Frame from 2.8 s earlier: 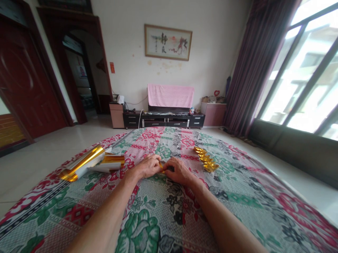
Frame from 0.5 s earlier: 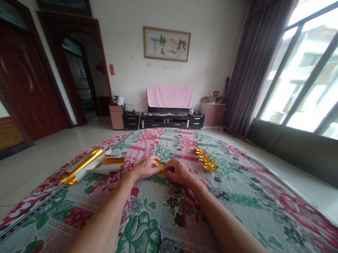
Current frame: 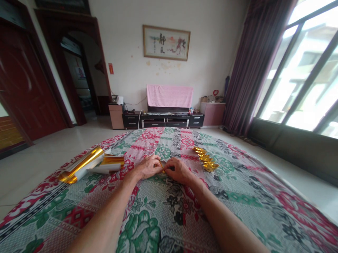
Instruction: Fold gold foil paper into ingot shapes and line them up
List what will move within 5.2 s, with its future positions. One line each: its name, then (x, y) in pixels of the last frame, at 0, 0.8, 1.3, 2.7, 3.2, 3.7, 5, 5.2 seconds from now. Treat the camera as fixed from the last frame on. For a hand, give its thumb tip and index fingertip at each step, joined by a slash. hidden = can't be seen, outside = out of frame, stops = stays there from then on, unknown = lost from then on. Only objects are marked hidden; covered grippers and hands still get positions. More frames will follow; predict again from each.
left hand: (162, 168)/(160, 171) (163, 168)/(159, 172) (162, 168)/(159, 172) (160, 169)/(159, 170) (160, 169)/(160, 170) (160, 169)/(160, 169) (156, 163)/(161, 160) (157, 165)/(160, 161)

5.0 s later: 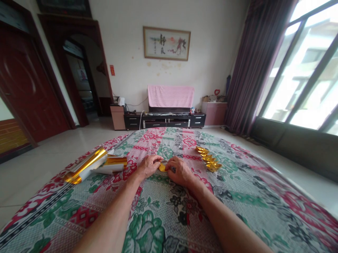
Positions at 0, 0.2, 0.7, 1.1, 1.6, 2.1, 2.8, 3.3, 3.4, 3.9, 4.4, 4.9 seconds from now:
left hand: (159, 163)/(163, 160) (159, 165)/(163, 161) (158, 164)/(163, 167) (156, 165)/(161, 169) (157, 165)/(162, 168) (161, 166)/(167, 167) (158, 166)/(164, 166) (163, 168)/(165, 170) stops
right hand: (169, 170)/(165, 170) (173, 167)/(168, 167) (171, 166)/(167, 169) (169, 166)/(167, 170) (167, 168)/(164, 166) (173, 165)/(171, 162) (170, 167)/(169, 169) (171, 168)/(168, 170) (171, 168)/(168, 170) (171, 171)/(167, 171) (170, 171)/(166, 171) (168, 170)/(167, 173)

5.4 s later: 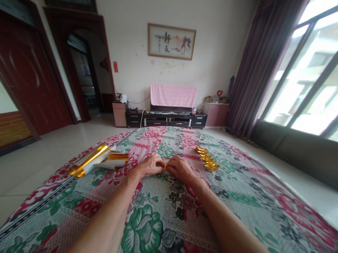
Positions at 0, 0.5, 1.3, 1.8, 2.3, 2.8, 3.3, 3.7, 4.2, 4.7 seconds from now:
left hand: (163, 170)/(164, 169) (163, 167)/(164, 167) (161, 163)/(164, 165) stops

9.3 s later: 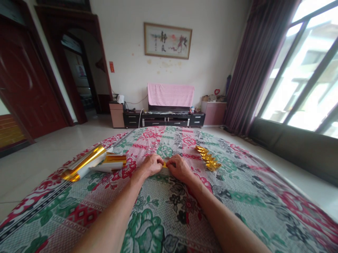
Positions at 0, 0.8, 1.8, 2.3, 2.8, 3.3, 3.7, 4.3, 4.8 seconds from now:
small folded gold foil paper: (164, 165) (168, 164) (166, 155) (168, 156) (168, 157) (167, 157) (167, 161) stops
left hand: (160, 165)/(164, 165) (161, 164)/(164, 165) (162, 155)/(161, 154) (167, 159)/(167, 148) (164, 158)/(167, 156) (164, 157)/(167, 156) (164, 160)/(167, 161) (164, 163)/(167, 167) (163, 166)/(168, 169)
right hand: (171, 164)/(167, 165) (172, 162)/(169, 155) (173, 157)/(172, 152) (173, 157)/(172, 156) (173, 156)/(171, 156) (172, 159)/(168, 158) (172, 162)/(167, 161) (172, 164)/(167, 164) (175, 167)/(168, 169)

